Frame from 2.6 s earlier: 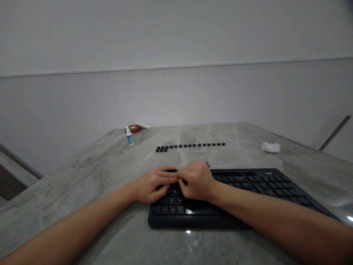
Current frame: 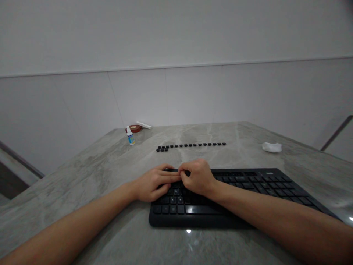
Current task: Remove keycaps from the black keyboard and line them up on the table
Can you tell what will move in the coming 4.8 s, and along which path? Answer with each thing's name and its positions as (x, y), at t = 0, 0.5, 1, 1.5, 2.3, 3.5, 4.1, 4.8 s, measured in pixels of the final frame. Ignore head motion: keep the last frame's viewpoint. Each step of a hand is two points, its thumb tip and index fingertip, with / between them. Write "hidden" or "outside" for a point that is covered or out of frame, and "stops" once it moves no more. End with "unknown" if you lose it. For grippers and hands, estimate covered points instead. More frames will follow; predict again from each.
left hand: (170, 186)/(188, 181) (170, 186)/(188, 180) (170, 187)/(187, 183) (169, 186)/(185, 185) (169, 186)/(188, 183) (168, 184)/(185, 176) (173, 182)/(181, 177) (176, 179)/(178, 178)
right hand: (182, 172)/(178, 174) (183, 172)/(179, 174) (180, 176)/(178, 177) (182, 184)/(178, 177) (182, 181)/(184, 183) (179, 180)/(179, 175) stops

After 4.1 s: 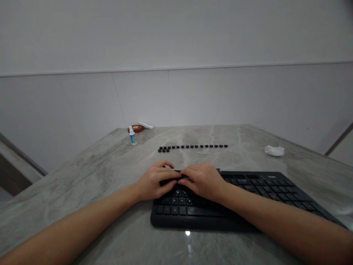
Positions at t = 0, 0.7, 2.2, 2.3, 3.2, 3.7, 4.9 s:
black keycap: hidden hidden hidden hidden (179, 175) (178, 176) (165, 161)
left hand: (175, 183)/(184, 178) (178, 180)/(180, 179) (176, 179)/(176, 181) (176, 178)/(175, 181) (180, 179)/(181, 178) (179, 179)/(181, 180) (167, 160)/(167, 164)

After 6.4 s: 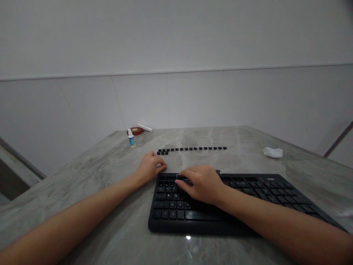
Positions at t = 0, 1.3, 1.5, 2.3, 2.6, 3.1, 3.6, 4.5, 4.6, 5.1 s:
black keycap: (162, 165) (171, 153) stops
left hand: (166, 166)/(166, 167) (161, 157)/(172, 148) (161, 158)/(173, 147) (161, 157)/(172, 147) (161, 157)/(170, 148) (161, 157)/(172, 147) (163, 157)/(173, 148) (171, 184)/(182, 179) (170, 187)/(180, 183) (171, 190)/(176, 191)
right hand: (178, 181)/(183, 178) (179, 182)/(182, 179) (179, 182)/(183, 179) (179, 183)/(183, 180) (179, 183)/(183, 180) (179, 183)/(183, 180) (179, 183)/(182, 180) (185, 178)/(185, 181) (184, 179)/(184, 182) (189, 180)/(188, 182)

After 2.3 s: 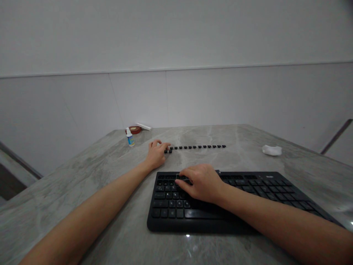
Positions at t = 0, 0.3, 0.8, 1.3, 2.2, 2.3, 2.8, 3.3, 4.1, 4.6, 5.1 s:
black keyboard: (233, 199) (233, 199) (233, 199) (233, 199) (233, 199) (233, 199) (233, 199) (226, 201) (209, 194) (213, 193) (213, 193)
wire keycap puller: (217, 172) (217, 172) (217, 172) (216, 172) (217, 172) (215, 170) (215, 165) (221, 163) (226, 163) (208, 167) (192, 170)
left hand: (160, 156)/(170, 146) (160, 155)/(169, 146) (160, 156)/(170, 146) (161, 156)/(172, 147) (170, 183)/(181, 178) (169, 186)/(179, 181) (170, 189)/(174, 189) (178, 229)/(184, 174) (160, 226)/(172, 170) (170, 179)/(172, 181) (165, 177)/(166, 181)
right hand: (178, 181)/(181, 178) (178, 181)/(181, 178) (178, 182)/(181, 178) (178, 181)/(181, 178) (184, 177)/(184, 179) (183, 178)/(183, 181) (188, 178)/(187, 181) (189, 172)/(189, 176) (188, 167)/(190, 170) (173, 178)/(174, 179) (175, 181)/(177, 178)

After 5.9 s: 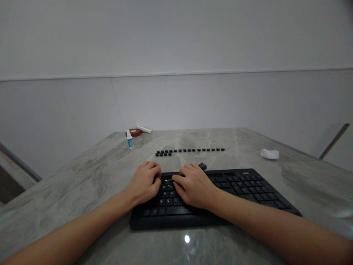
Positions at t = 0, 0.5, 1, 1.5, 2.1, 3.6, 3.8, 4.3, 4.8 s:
black keyboard: (212, 196) (217, 195) (220, 195) stops
left hand: (159, 178)/(161, 181) (159, 174)/(163, 174) (174, 180)/(176, 184) (168, 179)/(173, 179) (166, 180)/(174, 184) (163, 179)/(174, 183) (163, 180)/(174, 184) (171, 180)/(174, 180) (174, 177)/(174, 180)
right hand: (175, 183)/(177, 184) (177, 181)/(180, 183) (178, 181)/(177, 181) (179, 180)/(174, 180) (180, 180)/(176, 180) stops

